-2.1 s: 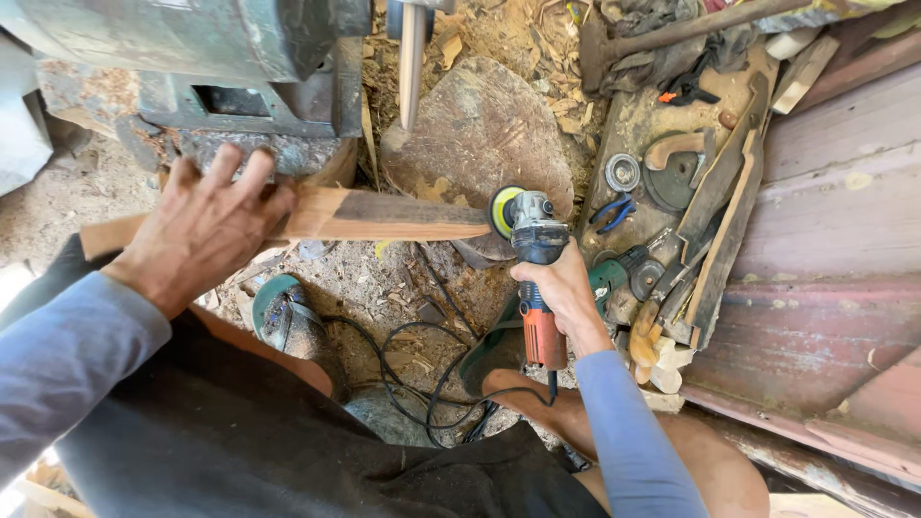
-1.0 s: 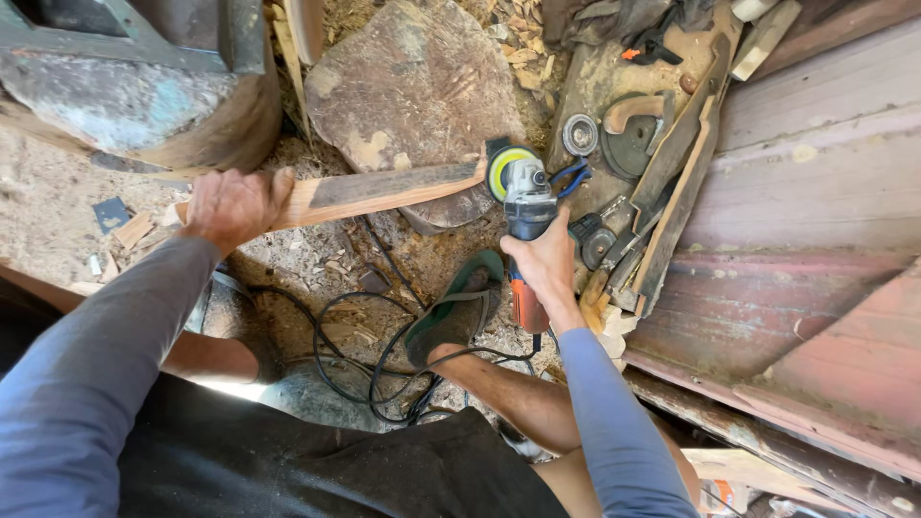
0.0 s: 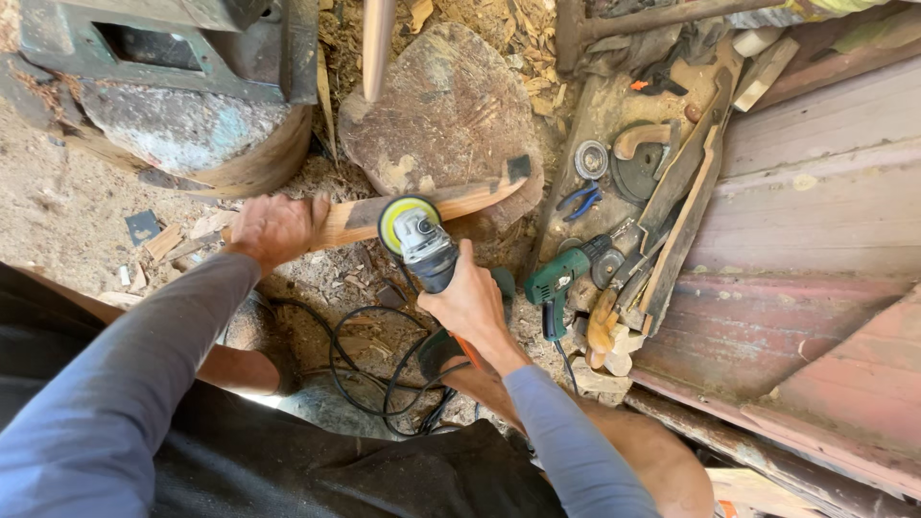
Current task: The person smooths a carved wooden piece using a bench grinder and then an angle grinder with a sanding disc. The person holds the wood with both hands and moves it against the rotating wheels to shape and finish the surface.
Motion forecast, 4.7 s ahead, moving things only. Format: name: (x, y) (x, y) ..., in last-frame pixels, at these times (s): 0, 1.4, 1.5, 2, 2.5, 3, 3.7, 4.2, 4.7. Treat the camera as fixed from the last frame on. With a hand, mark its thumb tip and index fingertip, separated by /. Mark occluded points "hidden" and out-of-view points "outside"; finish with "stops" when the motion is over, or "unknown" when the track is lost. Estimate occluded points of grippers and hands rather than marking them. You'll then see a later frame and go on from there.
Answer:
orange and black angle grinder: (437, 276) (431, 269) (438, 260) (454, 260) (523, 245) (472, 261) (450, 260) (429, 263) (416, 277)
long carved wooden piece: (360, 219) (340, 230) (343, 231) (352, 231) (355, 233) (357, 231) (349, 231) stops
left hand: (323, 215)/(314, 204) (327, 253)/(311, 235) (326, 257)/(309, 236) (334, 255)/(317, 247) (331, 260)/(315, 246) (331, 256)/(314, 243) stops
right hand: (430, 300)/(457, 253) (408, 282)/(440, 236) (412, 274)/(443, 228) (433, 276)/(468, 234) (498, 249)/(529, 220) (452, 276)/(484, 237) (427, 274)/(458, 234) (403, 283)/(436, 237) (396, 293)/(428, 245)

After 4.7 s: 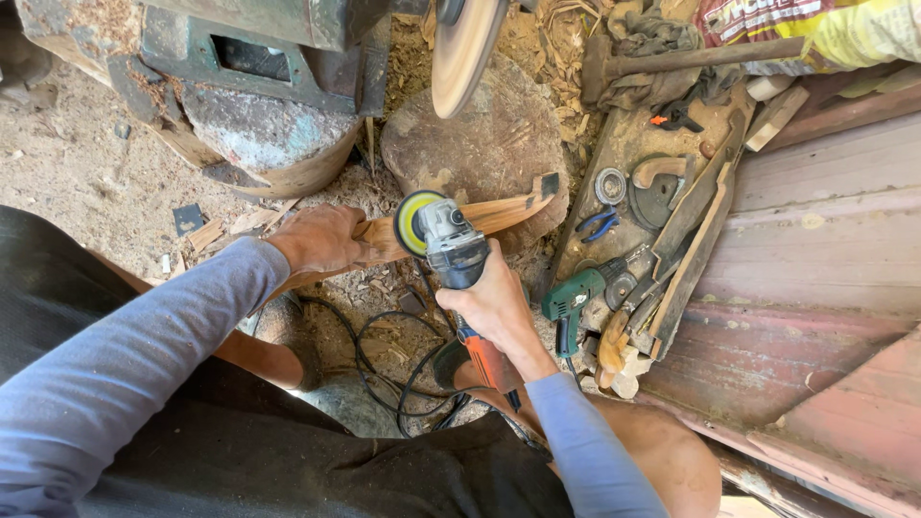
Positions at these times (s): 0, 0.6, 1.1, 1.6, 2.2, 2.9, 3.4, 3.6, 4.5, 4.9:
orange and black angle grinder: (463, 283) (497, 269) (543, 261) (522, 267) (541, 268) (468, 280) (494, 276) (468, 281) (500, 269) (521, 271)
right hand: (446, 297)/(475, 254) (477, 287)/(506, 250) (520, 270)/(551, 240) (505, 283)/(534, 249) (518, 275)/(545, 248) (449, 294)/(479, 252) (466, 287)/(497, 250) (450, 295)/(480, 254) (485, 285)/(522, 245) (500, 281)/(532, 251)

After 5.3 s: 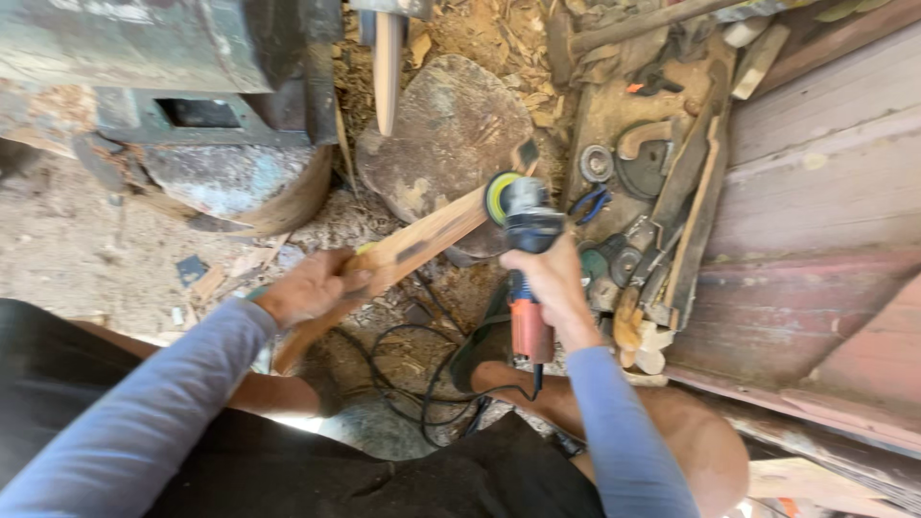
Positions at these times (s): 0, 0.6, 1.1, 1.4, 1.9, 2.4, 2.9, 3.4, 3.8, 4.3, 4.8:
orange and black angle grinder: (531, 260) (612, 253) (625, 256) (627, 256) (618, 261) (524, 285) (436, 298) (433, 308) (455, 303) (437, 302) (387, 295)
long carved wooden piece: (399, 253) (447, 191) (464, 193) (463, 195) (479, 209) (456, 205) (456, 226) (456, 216) (463, 216) (450, 211) (413, 199)
left hand: (373, 281)/(370, 269) (443, 258)/(446, 249) (404, 183)/(405, 158) (378, 133)/(415, 94) (372, 161)/(375, 151) (339, 228)/(351, 240) (319, 229)/(339, 270) (329, 228)/(341, 260) (328, 230)/(342, 262) (322, 229)/(335, 261) (263, 209)/(269, 210)
right hand: (504, 259)/(530, 229) (609, 227)/(608, 224) (621, 240)/(612, 234) (622, 245)/(617, 234) (612, 255)/(609, 247) (504, 286)/(519, 262) (409, 314)/(441, 269) (408, 322)/(443, 269) (424, 314)/(453, 272) (408, 315)/(436, 271) (352, 305)/(385, 261)

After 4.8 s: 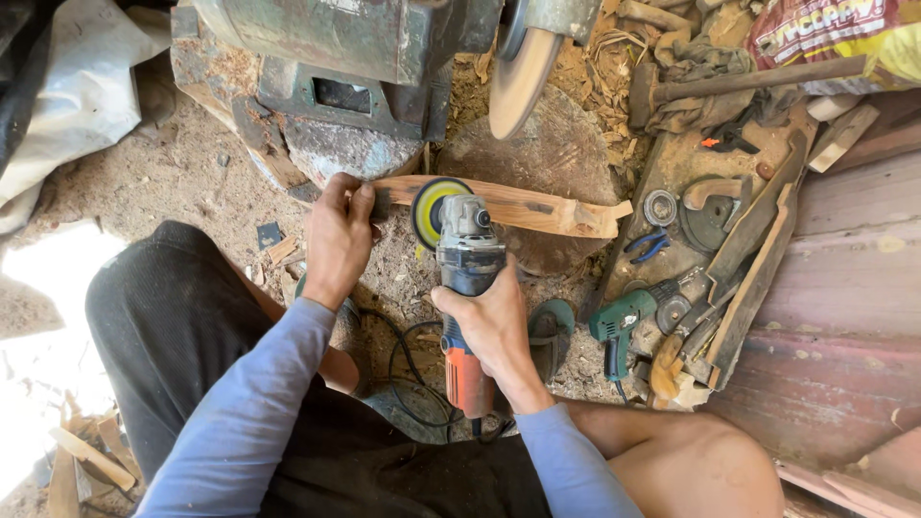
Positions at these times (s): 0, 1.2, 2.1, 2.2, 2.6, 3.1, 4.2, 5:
orange and black angle grinder: (469, 291) (474, 275) (502, 274) (516, 276) (490, 275) (523, 266) (501, 262) (482, 263)
long carved wooden piece: (504, 206) (508, 200) (524, 191) (519, 174) (522, 179) (511, 174) (525, 173) (511, 173)
left hand: (367, 189)/(369, 191) (370, 174)/(374, 185) (371, 174)/(377, 184) (375, 177)/(381, 186) (397, 194)/(391, 188) (389, 193)/(387, 198) stops
right hand: (437, 293)/(472, 258) (436, 272)/(479, 239) (475, 272)/(512, 250) (486, 272)/(522, 250) (463, 280)/(503, 247) (494, 265)/(527, 237) (478, 268)/(516, 235) (455, 264)/(492, 228)

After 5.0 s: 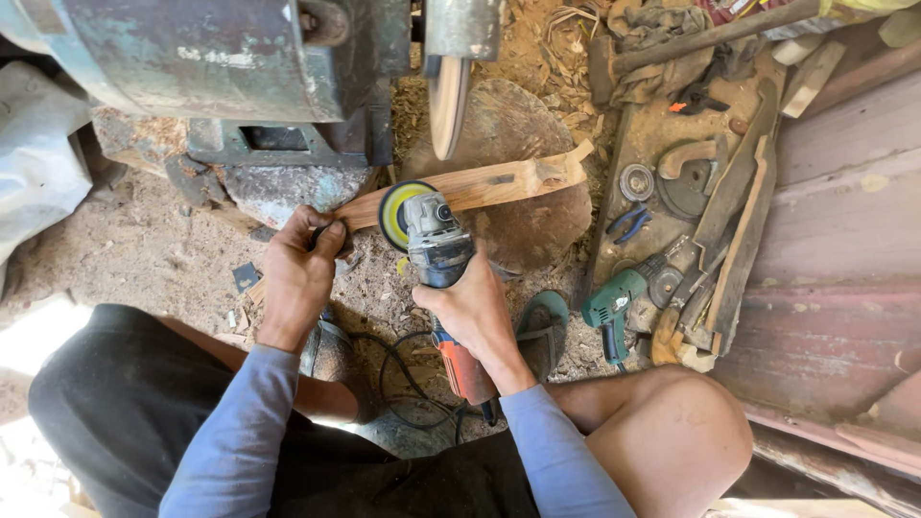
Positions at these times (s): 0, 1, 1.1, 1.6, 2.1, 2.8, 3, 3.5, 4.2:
orange and black angle grinder: (448, 283) (522, 262) (525, 257) (524, 257) (497, 268) (542, 256) (489, 267) (431, 285) (431, 285)
right hand: (419, 290)/(454, 247) (493, 264)/(522, 236) (498, 258)/(523, 231) (499, 258)/(530, 230) (472, 274)/(500, 237) (515, 254)/(542, 230) (461, 271)/(489, 237) (400, 296)/(435, 245) (403, 296)/(436, 254)

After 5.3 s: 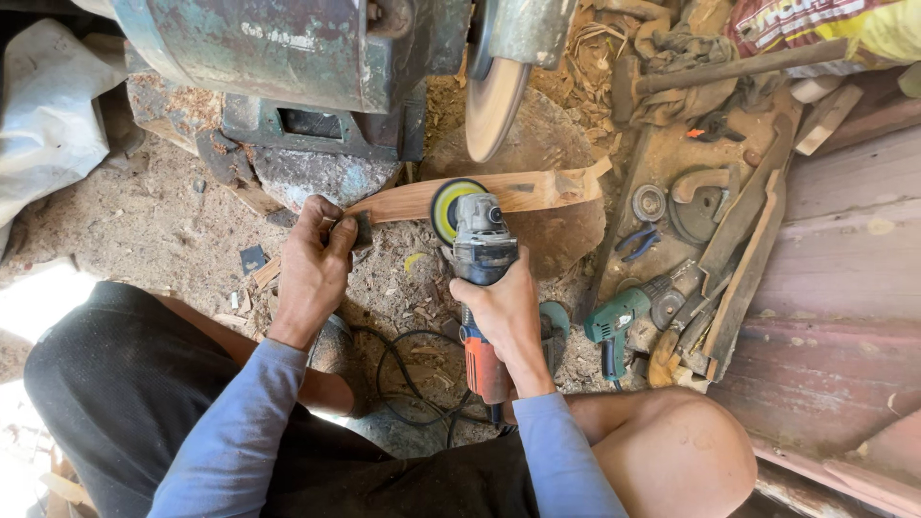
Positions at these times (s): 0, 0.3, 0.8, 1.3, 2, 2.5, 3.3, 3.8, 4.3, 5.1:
orange and black angle grinder: (484, 282) (449, 287) (530, 273) (488, 283) (605, 283) (573, 295) (563, 295) (758, 304) (750, 326) (759, 335)
long carved wooden piece: (489, 190) (487, 189) (486, 190) (493, 187) (481, 206) (466, 208) (476, 210) (525, 210) (540, 211) (540, 216)
left hand: (349, 222)/(348, 224) (346, 220)/(345, 221) (347, 222)/(346, 223) (346, 222)/(346, 223) (332, 230)/(339, 232) (318, 226)/(317, 224) (336, 238)/(348, 240) (514, 359)/(510, 357) (491, 208)/(545, 180) (539, 240)/(530, 211)
right hand: (454, 287)/(489, 256) (423, 300)/(463, 246) (503, 272)/(534, 246) (460, 290)/(493, 253) (581, 269)/(604, 255) (548, 291)/(572, 268) (533, 294)/(556, 266) (742, 290)/(750, 278) (750, 310)/(742, 297) (756, 318)/(749, 304)

